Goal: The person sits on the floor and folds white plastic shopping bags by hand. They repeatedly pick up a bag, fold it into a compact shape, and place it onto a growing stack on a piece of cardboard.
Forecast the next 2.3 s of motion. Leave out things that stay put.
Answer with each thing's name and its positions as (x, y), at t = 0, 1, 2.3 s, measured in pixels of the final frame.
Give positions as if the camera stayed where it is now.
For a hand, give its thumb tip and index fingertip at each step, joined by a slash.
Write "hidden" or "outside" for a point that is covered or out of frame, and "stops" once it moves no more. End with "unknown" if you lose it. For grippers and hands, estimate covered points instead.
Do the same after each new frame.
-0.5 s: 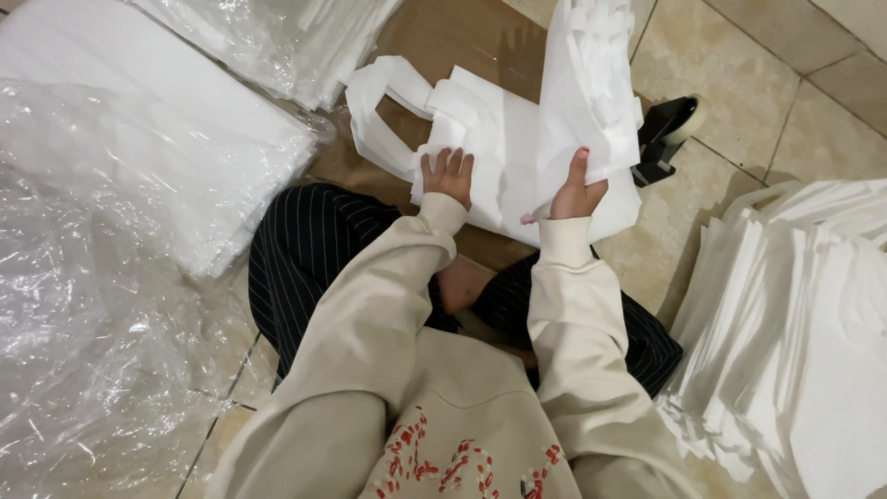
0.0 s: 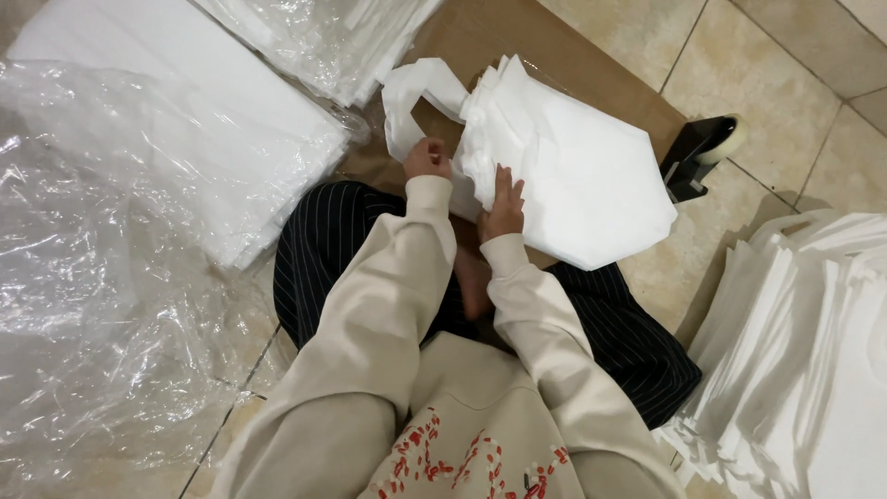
left hand: (442, 157)/(442, 146) (450, 151)/(416, 120) (514, 218)/(511, 195)
right hand: (491, 211)/(503, 168) (523, 182)/(533, 179) (525, 176)/(538, 176)

